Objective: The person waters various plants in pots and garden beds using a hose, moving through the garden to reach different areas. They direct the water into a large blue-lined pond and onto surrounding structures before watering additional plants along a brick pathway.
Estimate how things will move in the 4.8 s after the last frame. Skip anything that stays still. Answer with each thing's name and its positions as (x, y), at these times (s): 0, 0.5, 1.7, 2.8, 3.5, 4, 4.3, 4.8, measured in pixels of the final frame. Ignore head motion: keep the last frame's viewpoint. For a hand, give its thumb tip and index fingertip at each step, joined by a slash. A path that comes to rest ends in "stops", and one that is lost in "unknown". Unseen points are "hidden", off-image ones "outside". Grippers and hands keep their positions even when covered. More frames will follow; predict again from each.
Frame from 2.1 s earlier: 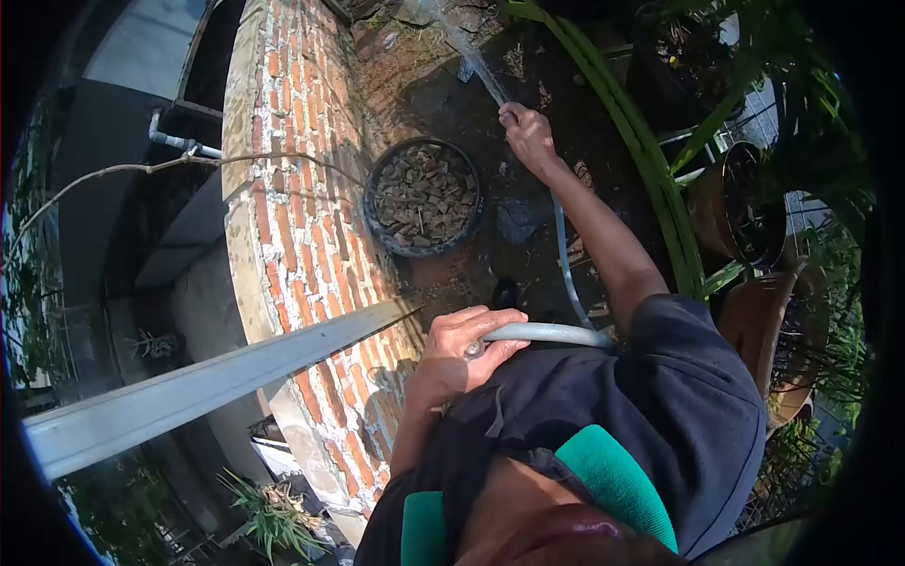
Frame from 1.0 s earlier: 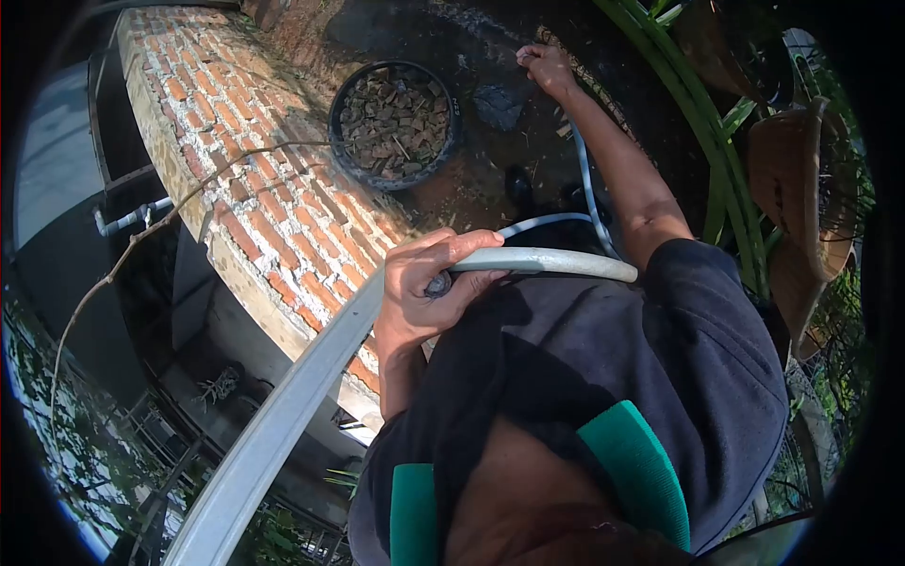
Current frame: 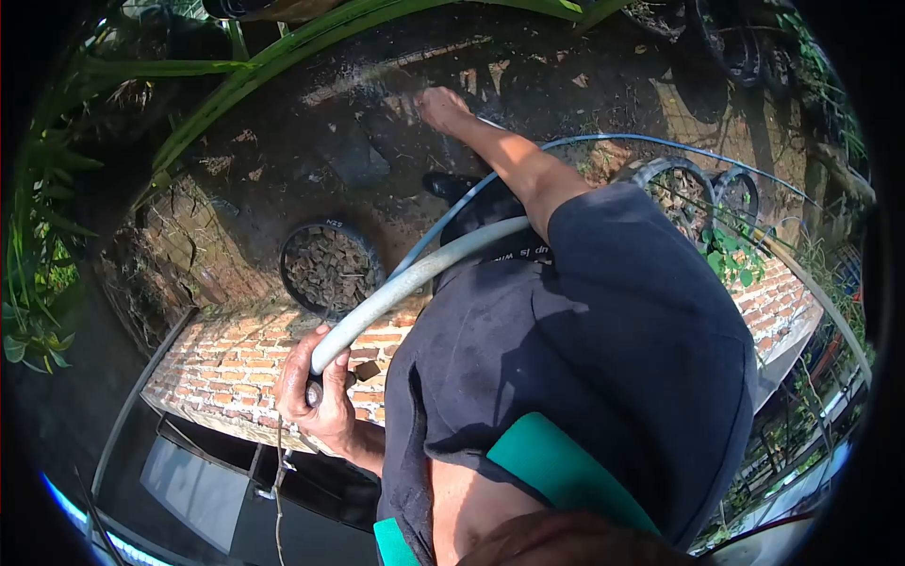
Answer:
grey-blue garden hose: (445, 256) (504, 123) (490, 178) (568, 237) (592, 255) (565, 206) (564, 192) (576, 153)
dark-handled garden knife: (314, 393) (311, 246) (445, 78) (695, 275) (731, 359) (722, 225) (672, 146) (615, 1)
left hand: (342, 351)/(318, 335) (241, 141)/(220, 113) (522, 76)/(557, 28) (728, 284)/(732, 255) (739, 362)/(754, 352) (761, 219)/(787, 186) (757, 118)/(779, 88) outside
right hand: (425, 106)/(421, 105) (650, 96)/(650, 92) (575, 308)/(576, 303) (467, 313)/(466, 312) (474, 310)/(473, 309) (568, 279)/(568, 277) (597, 252)/(599, 249) (620, 240)/(623, 236)

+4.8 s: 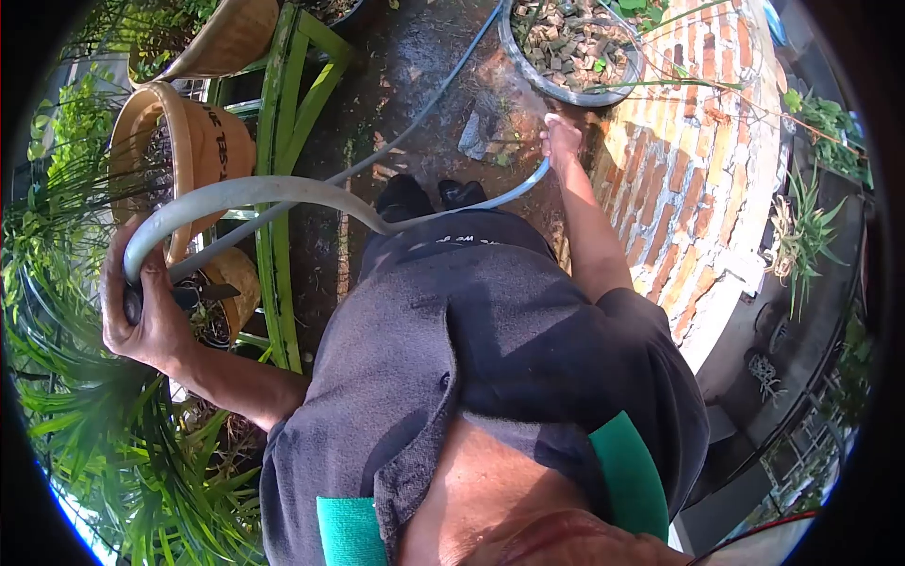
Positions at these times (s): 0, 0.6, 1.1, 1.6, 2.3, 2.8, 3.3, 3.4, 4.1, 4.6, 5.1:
grey-blue garden hose: (361, 211) (322, 68) (330, 22) outside outside outside outside outside hidden hidden hidden
dark-handled garden knife: (184, 296) (142, 103) outside hidden hidden hidden hidden hidden hidden hidden hidden
left hand: (145, 247)/(126, 229) (166, 74)/(164, 50) outside outside unknown
right hand: (547, 121)/(545, 116) outside outside outside outside outside outside outside outside outside outside

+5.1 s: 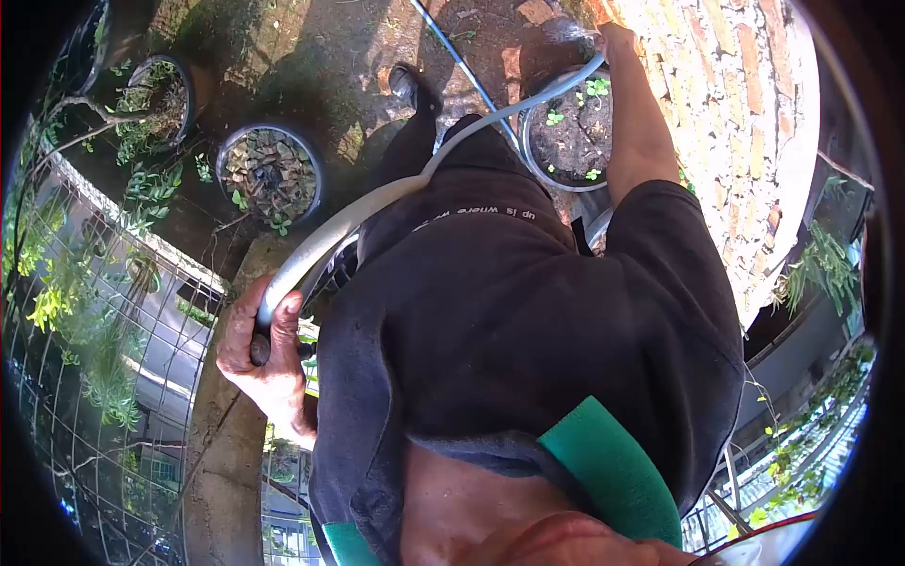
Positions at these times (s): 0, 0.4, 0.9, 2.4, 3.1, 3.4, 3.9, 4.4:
grey-blue garden hose: (419, 181) (384, 148) (311, 32) (161, 60) (158, 51) (159, 38) (179, 39) (191, 52)
dark-handled garden knife: (269, 348) (203, 307) (53, 124) hidden hidden hidden hidden hidden
left hand: (294, 297)/(270, 283) (237, 250)/(218, 235) (91, 45)/(89, 42) unknown
right hand: (600, 26)/(603, 29) (592, 15)/(591, 18) outside (462, 34)/(459, 38) outside outside (495, 19)/(491, 21) (490, 37)/(485, 35)

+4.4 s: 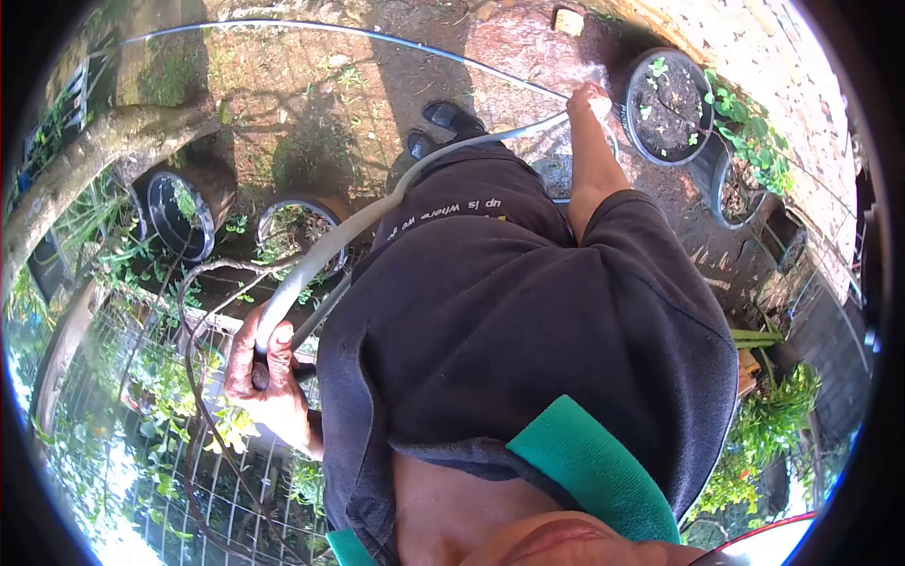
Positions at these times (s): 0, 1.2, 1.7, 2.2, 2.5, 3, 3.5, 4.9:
grey-blue garden hose: (393, 200) (291, 206) (167, 200) (137, 228) (138, 232) (146, 182) (135, 102) hidden
dark-handled garden knife: (297, 372) (251, 372) (137, 302) (135, 311) (143, 317) (124, 297) (72, 202) hidden
left hand: (284, 326)/(263, 309) (238, 333)/(238, 329) (127, 277)/(131, 273) (123, 288)/(127, 285) (131, 295)/(134, 292) (117, 269)/(119, 267) (76, 169)/(81, 170) unknown
right hand: (575, 79)/(569, 78) (268, 119)/(267, 119) (166, 110)/(167, 116) (132, 205)/(135, 209) (124, 220)/(130, 218) (134, 131)/(138, 132) outside unknown

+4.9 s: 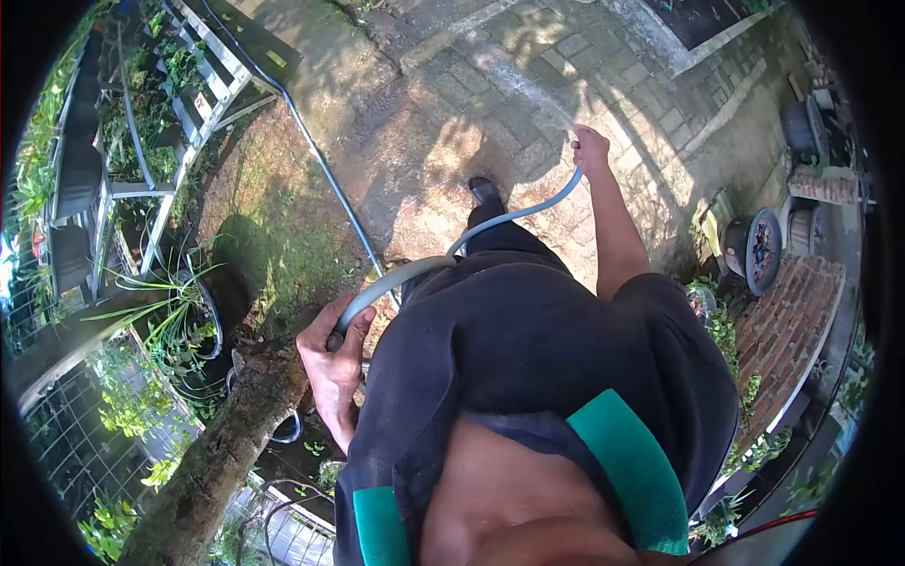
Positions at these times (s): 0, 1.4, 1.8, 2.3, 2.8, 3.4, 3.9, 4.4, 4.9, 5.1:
grey-blue garden hose: (444, 260) outside outside outside outside outside outside hidden hidden hidden
dark-handled garden knife: (334, 341) outside outside outside outside outside outside outside outside hidden
left hand: (370, 310)/(359, 300) outside outside outside outside outside outside stops
right hand: (575, 126)/(573, 124) outside outside outside outside outside unknown

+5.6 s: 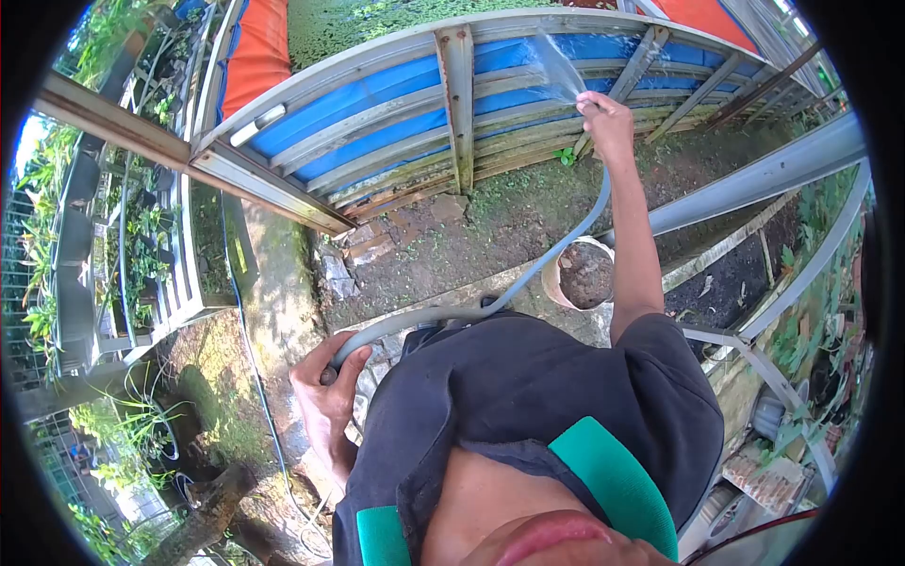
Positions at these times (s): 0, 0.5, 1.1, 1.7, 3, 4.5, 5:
grey-blue garden hose: (484, 311) (436, 322) (392, 345) (417, 315) (507, 301) (459, 317) (420, 326)
dark-handled garden knife: (328, 375) (313, 405) (312, 448) (304, 425) (337, 372) (324, 401) (307, 430)
left hand: (367, 350)/(353, 337) (342, 377)/(329, 366) (330, 418)/(318, 410) (328, 395)/(316, 386) (379, 355)/(367, 340) (356, 374)/(343, 360) (329, 401)/(317, 389)
right hand: (582, 105)/(579, 98) (428, 108)/(424, 105) (273, 170)/(272, 170) (391, 156)/(389, 153) (678, 134)/(679, 131) (535, 163)/(531, 160) (409, 183)/(405, 182)

